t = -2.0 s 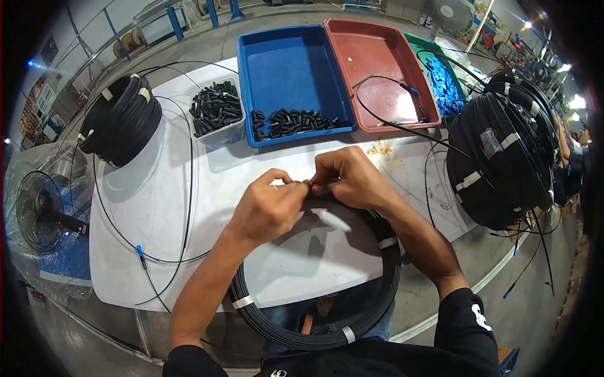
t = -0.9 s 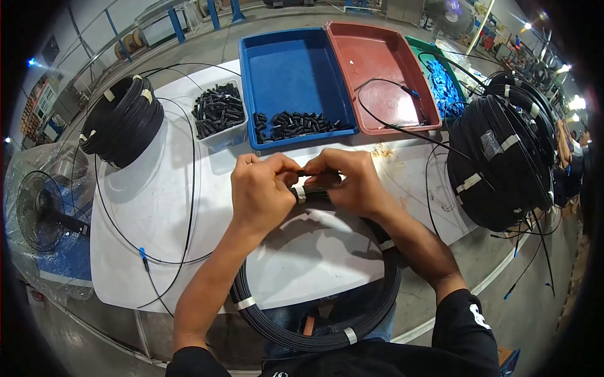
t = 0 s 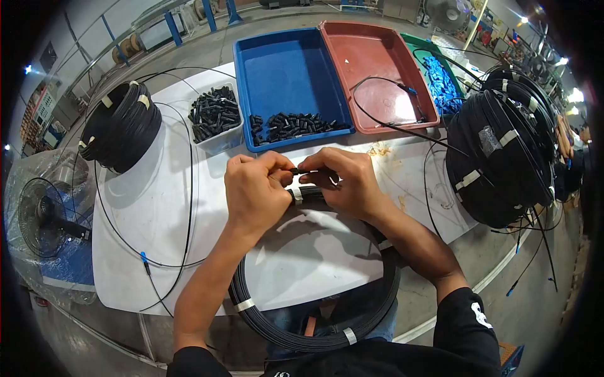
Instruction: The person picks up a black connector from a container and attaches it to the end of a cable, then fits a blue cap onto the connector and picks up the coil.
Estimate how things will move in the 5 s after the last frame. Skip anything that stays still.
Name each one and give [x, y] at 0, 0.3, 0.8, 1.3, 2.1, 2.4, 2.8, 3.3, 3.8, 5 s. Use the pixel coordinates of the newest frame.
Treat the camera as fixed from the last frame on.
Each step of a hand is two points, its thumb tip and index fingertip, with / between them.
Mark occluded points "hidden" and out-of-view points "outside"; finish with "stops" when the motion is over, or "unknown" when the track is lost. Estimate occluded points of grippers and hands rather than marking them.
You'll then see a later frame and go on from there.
black cable connector: [295, 171] [300, 173] [298, 169] [297, 165] [296, 178] [290, 166] [291, 171] [283, 179] [291, 175] [291, 179]
left hand: [273, 170]/[280, 169] [289, 177]/[295, 172] [299, 169]/[300, 174] [277, 166]/[285, 165] [282, 180]/[287, 173] [266, 155]/[259, 127] [275, 180]/[267, 143] [278, 182]/[266, 147] [299, 138]/[298, 128] [377, 123]/[379, 120]
right hand: [310, 175]/[311, 171] [322, 178]/[313, 176] [311, 184]/[321, 175] [307, 170]/[311, 162] [303, 183]/[312, 176] [310, 171]/[315, 172] [311, 173]/[311, 175] [306, 191]/[292, 181] [305, 183]/[299, 173] [311, 187]/[300, 176]

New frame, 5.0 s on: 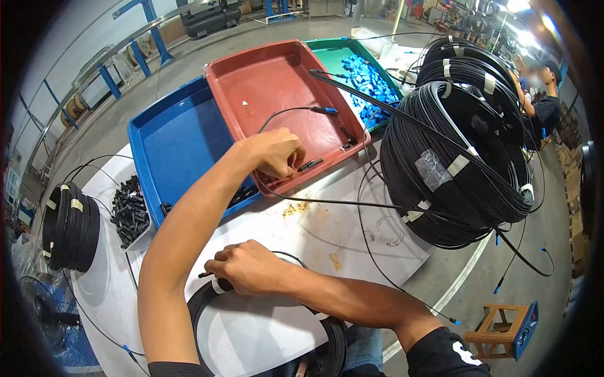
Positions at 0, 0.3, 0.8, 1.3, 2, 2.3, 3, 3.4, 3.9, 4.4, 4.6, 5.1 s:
black cable connector: [206, 274] [205, 274] [208, 273] [201, 247] [179, 264] [183, 275] [182, 282] [184, 281] [191, 279] [188, 282] [189, 285] [184, 293]
left hand: [289, 172]/[291, 167] [285, 172]/[292, 169] [286, 167]/[289, 164] [161, 237]/[163, 226] [152, 270]/[152, 267] [165, 273]/[160, 268] [177, 284]/[170, 283] [181, 284]/[172, 285] [187, 284]/[183, 283] [181, 288]/[169, 277] stops
right hand: [228, 276]/[214, 267] [231, 276]/[214, 265] [230, 276]/[216, 268] [212, 252]/[207, 242] [190, 270]/[184, 261] [197, 279]/[188, 275] [197, 282]/[187, 282] [199, 284]/[191, 285] [205, 279]/[198, 283] [205, 276]/[197, 281] [206, 277]/[197, 283] [204, 297]/[185, 294]

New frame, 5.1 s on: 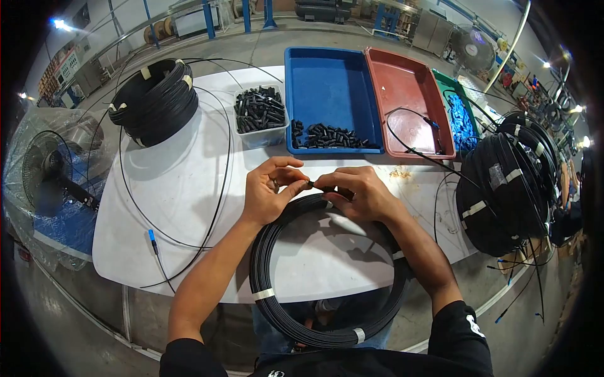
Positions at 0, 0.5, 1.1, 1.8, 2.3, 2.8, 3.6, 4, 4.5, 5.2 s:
black cable connector: [312, 185] [316, 187] [316, 185] [328, 172] [328, 176] hidden hidden hidden hidden [336, 167]
small blue cap: hidden hidden hidden hidden hidden hidden hidden hidden [477, 109] [431, 47]
left hand: [303, 184]/[300, 165] [307, 186]/[302, 168] [306, 183]/[301, 167] [330, 175]/[334, 162] [445, 75]/[443, 74] [460, 127]/[460, 125] [457, 132]/[456, 124] [454, 133]/[456, 128] [478, 108]/[476, 106] [430, 51]/[428, 41]
right hand: [329, 196]/[318, 184] [331, 200]/[323, 188] [331, 198]/[323, 185] [337, 182]/[335, 170] [339, 186]/[330, 174] unknown

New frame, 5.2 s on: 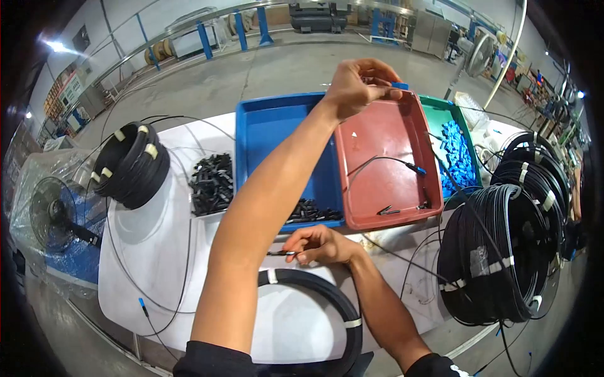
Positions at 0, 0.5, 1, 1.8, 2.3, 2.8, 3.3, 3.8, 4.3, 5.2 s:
black cable connector: [281, 253] [268, 246] [262, 254] [270, 254] [269, 258] [268, 259] [268, 259] [267, 259] [265, 260] [264, 264]
small blue cap: [400, 86] [181, 224] [215, 246] [229, 245] [226, 248] [235, 255] [238, 255] [243, 256] stops
left hand: [399, 93]/[396, 78] [190, 238]/[177, 222] [219, 253]/[212, 247] [226, 248]/[227, 238] [224, 250]/[219, 246] [239, 262]/[235, 252] [242, 263]/[239, 251] [244, 264]/[240, 248] [244, 265]/[239, 251] [247, 266]/[242, 256]
right hand: [300, 261]/[286, 249] [279, 253]/[279, 245] [272, 260]/[274, 252] [286, 256]/[283, 256] [285, 258]/[282, 260] [283, 260]/[280, 261] unknown

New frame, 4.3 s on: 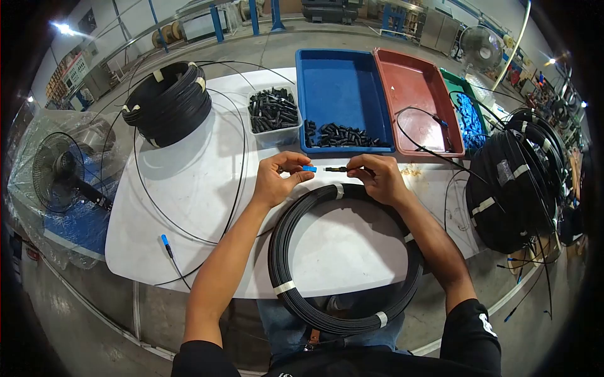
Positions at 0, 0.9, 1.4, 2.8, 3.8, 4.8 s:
black cable connector: [336, 169] [334, 174] [333, 174] [323, 169] [318, 161] [327, 173]
left hand: [312, 177]/[307, 163] [313, 180]/[308, 169] [315, 180]/[309, 169] [308, 173]/[317, 168] [311, 162]/[309, 155] [314, 178]/[314, 172]
right hand: [351, 172]/[350, 167] [350, 174]/[348, 171] [349, 177]/[349, 172] [337, 171]/[327, 169] [340, 170]/[326, 164] [342, 175]/[338, 174]

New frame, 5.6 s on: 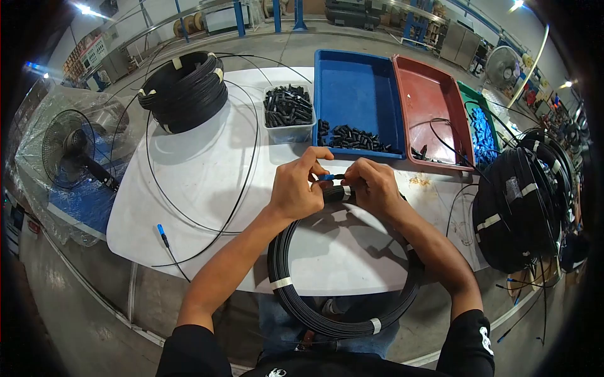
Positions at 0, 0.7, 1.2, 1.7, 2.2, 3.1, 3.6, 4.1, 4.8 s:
black cable coil with white tape: [344, 261] [344, 261] [344, 261] [344, 261] [344, 261] [344, 261] [344, 261] [344, 261] [389, 227]
black cable connector: [339, 176] [340, 178] [338, 181] [340, 175] [340, 172] [351, 168] hidden hidden hidden
small blue cap: [327, 177] [326, 179] [325, 182] [329, 175] [327, 171] [338, 165] hidden hidden hidden
left hand: [318, 180]/[326, 157] [319, 178]/[308, 155] [323, 179]/[311, 159] [329, 181]/[314, 152] [327, 177]/[315, 143] [169, 248]/[161, 238] [210, 317]/[195, 309] [210, 312]/[197, 305] [186, 313]/[181, 292]
right hand: [351, 178]/[353, 177] [356, 183]/[353, 183] [354, 185]/[352, 186] [352, 176]/[354, 179] [351, 175]/[351, 174] [346, 174]/[345, 158] [345, 265]/[336, 227] [331, 355]/[326, 304] [418, 302]/[447, 238]

